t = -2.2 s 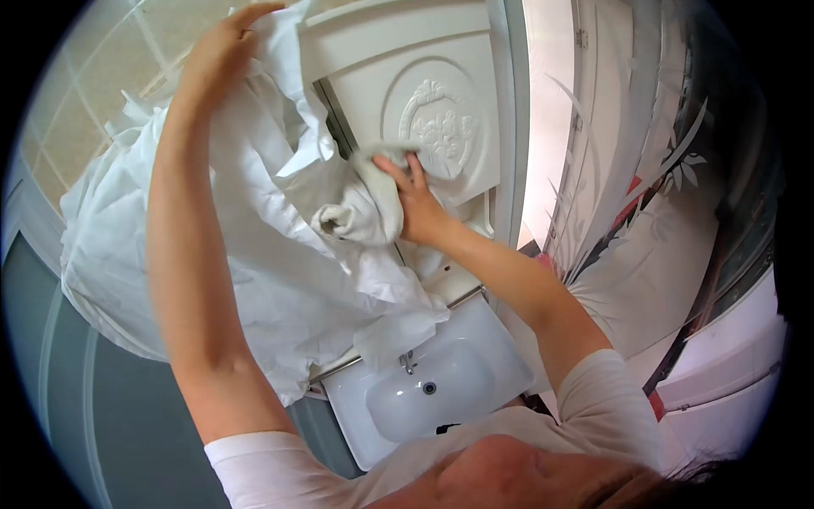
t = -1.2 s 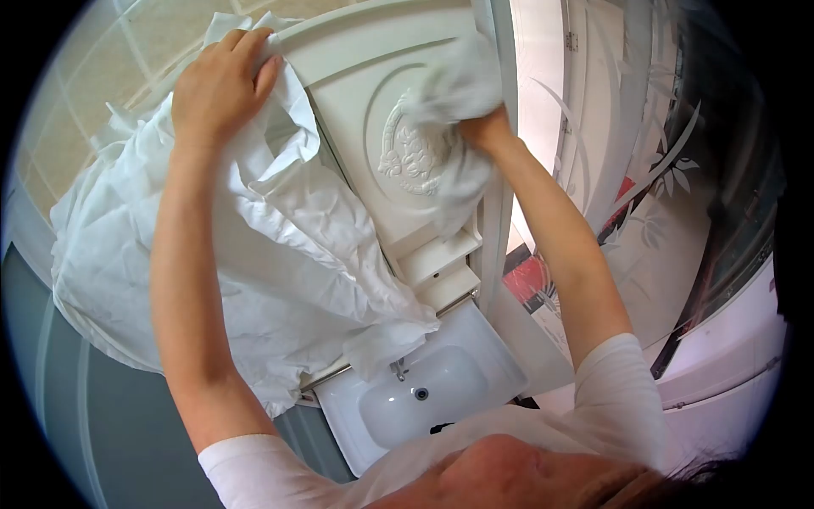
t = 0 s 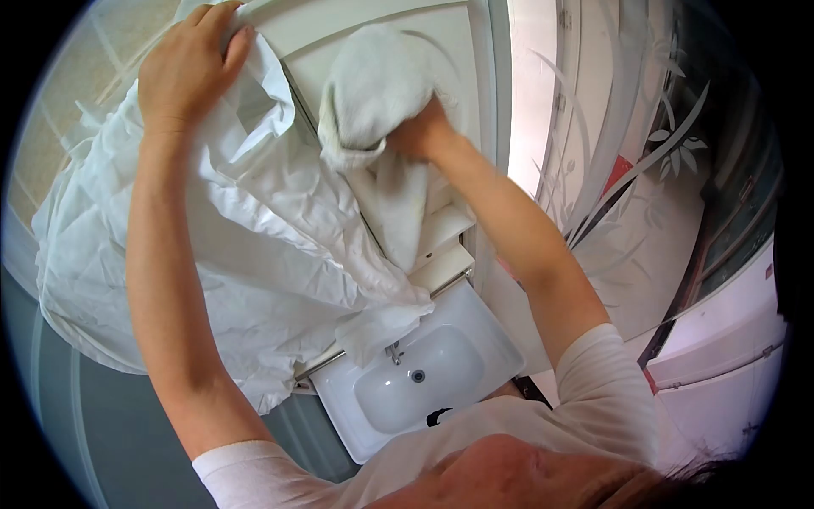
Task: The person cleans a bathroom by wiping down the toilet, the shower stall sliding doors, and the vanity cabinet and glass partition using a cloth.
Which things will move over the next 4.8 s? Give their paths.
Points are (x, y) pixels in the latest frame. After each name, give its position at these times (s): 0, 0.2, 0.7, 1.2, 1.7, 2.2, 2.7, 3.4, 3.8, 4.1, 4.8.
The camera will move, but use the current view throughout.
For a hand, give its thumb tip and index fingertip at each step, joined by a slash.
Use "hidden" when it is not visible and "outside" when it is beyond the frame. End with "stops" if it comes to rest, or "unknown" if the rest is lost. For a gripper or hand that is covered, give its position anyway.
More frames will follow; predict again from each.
pale green cleaning cloth: (375, 108) (418, 130) (394, 147) (422, 97) (398, 113) (420, 183) outside hidden hidden outside hidden
left hand: (244, 27)/(239, 2) (245, 26)/(240, 2) (246, 24)/(240, 3) (243, 25)/(236, 3) (247, 23)/(240, 1) (236, 24)/(231, 6) (237, 26)/(231, 8) (235, 28)/(228, 10) stops
right hand: (364, 126)/(355, 84) (400, 142)/(399, 107) (382, 162)/(376, 118) (421, 69)/(414, 24) (380, 151)/(362, 116) (399, 180)/(369, 171) unknown

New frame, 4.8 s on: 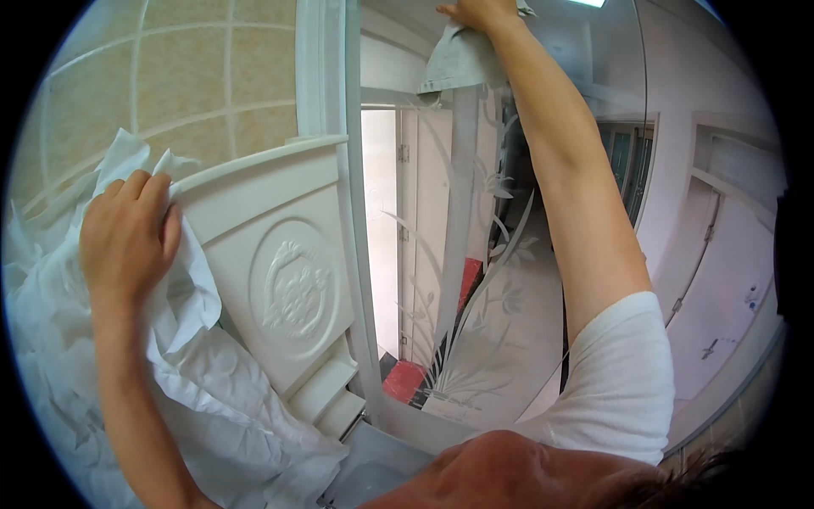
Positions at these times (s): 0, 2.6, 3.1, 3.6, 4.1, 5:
pale green cleaning cloth: (464, 53) (512, 128) (449, 104) (384, 64) (332, 39) (333, 73)
left hand: (166, 207)/(159, 189) (161, 201)/(158, 173) (319, 142)/(297, 129) unknown
right hand: (445, 9)/outside (473, 46)/(454, 34) (432, 82)/(416, 63) unknown

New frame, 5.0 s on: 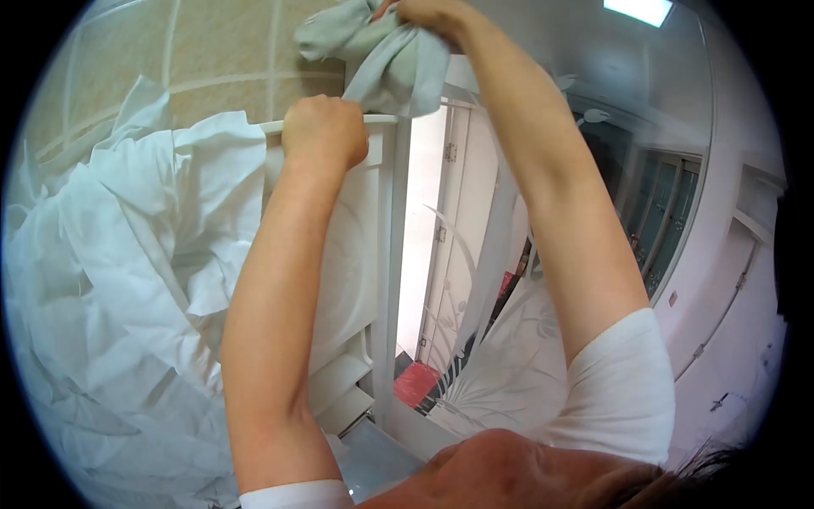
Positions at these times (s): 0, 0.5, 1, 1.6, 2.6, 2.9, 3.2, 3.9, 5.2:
pale green cleaning cloth: (382, 53) (408, 21) (377, 78) hidden (499, 180) (642, 200) (640, 239) (672, 174) (645, 233)
right hand: (400, 19)/(386, 22) outside (366, 59)/(371, 20) unknown

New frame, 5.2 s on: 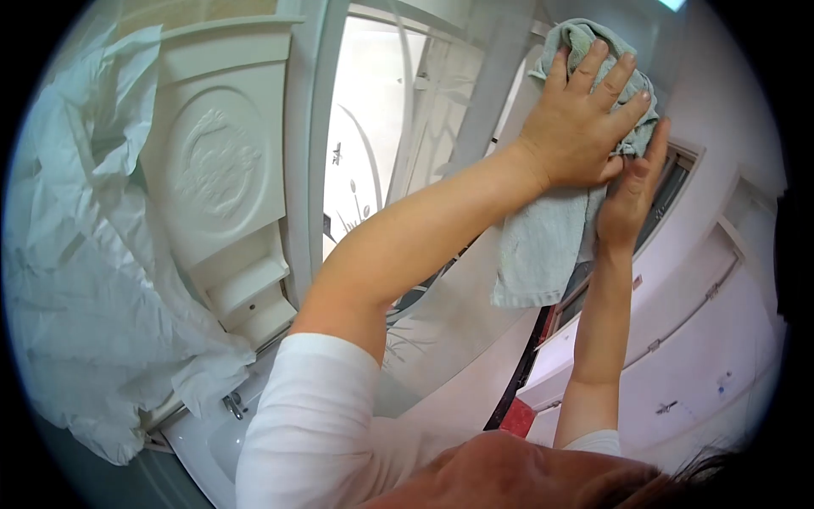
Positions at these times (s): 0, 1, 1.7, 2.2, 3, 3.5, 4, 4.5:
pale green cleaning cloth: (579, 140) (535, 173) (341, 98) (346, 82) (319, 209) (376, 94) (456, 188) (477, 171)
left hand: (619, 145)/(636, 92) (560, 197)/(591, 152) (347, 83)/(340, 51) (331, 25)/outside (326, 211)/(312, 189) (392, 119)/(385, 84) (456, 225)/(471, 200) (491, 212)/(511, 190)
right hand: (648, 165)/(659, 123) (649, 171)/(655, 117) (634, 168)/(648, 114) (625, 170)/(652, 115) (622, 172)/(642, 117) (647, 175)/(649, 119) (651, 181)/(655, 130) (654, 183)/(652, 130)

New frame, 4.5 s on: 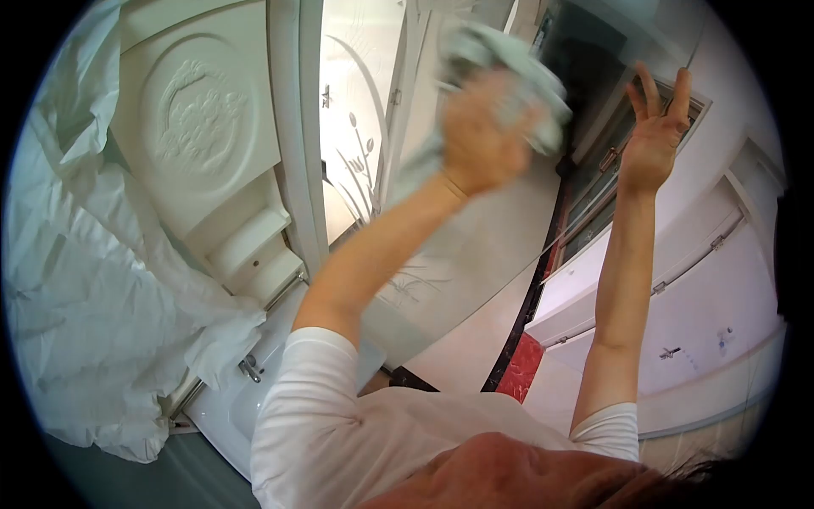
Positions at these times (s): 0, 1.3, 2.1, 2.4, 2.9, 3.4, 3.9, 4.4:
pale green cleaning cloth: (496, 95) (450, 165) (481, 247) (458, 221) (319, 125) (330, 190) (432, 256) (228, 239)
left hand: (512, 140)/(536, 116) (463, 198)/(477, 185) (488, 262)/(496, 250) (460, 246)/(473, 241) (334, 137)/(318, 116) (352, 200)/(332, 186) (436, 278)/(441, 269) (242, 238)/(239, 230)
right hand: (689, 125)/(681, 73) (675, 110)/(674, 67) (672, 101)/(673, 63) (664, 106)/(673, 73) (650, 97)/(653, 79) (636, 143)/(639, 111) (623, 137)/(618, 117) (613, 137)/(629, 113)

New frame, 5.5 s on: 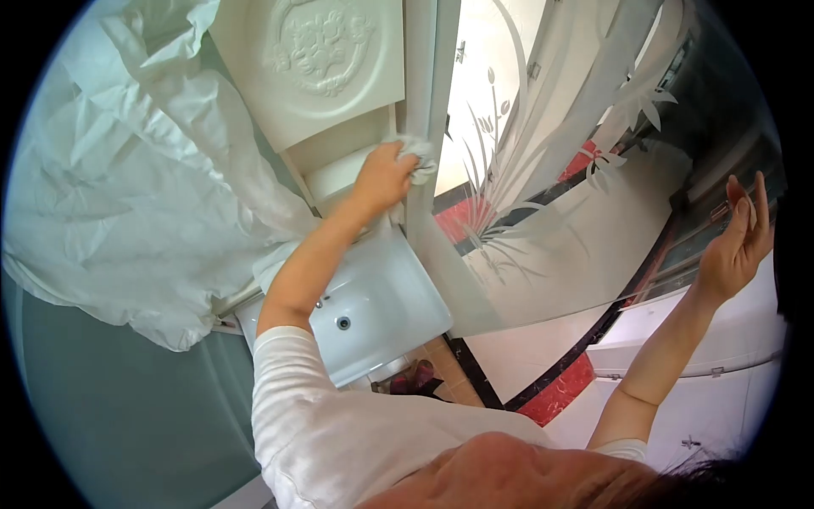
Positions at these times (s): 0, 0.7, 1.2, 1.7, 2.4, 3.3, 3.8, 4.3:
pale green cleaning cloth: (407, 163) (402, 149) (308, 169) (328, 182) (380, 230) (335, 184) (358, 201) (377, 216)
left hand: (403, 174)/(409, 160) (408, 167)/(413, 158) (311, 188)/(318, 173) (334, 190)/(337, 178) (355, 260)/(352, 217) unknown
right hand: (747, 206)/(752, 174) (748, 210)/(752, 181) (746, 204)/(740, 177) (744, 196)/(743, 167) (384, 228)/(392, 173) (332, 192)/(316, 167) unknown

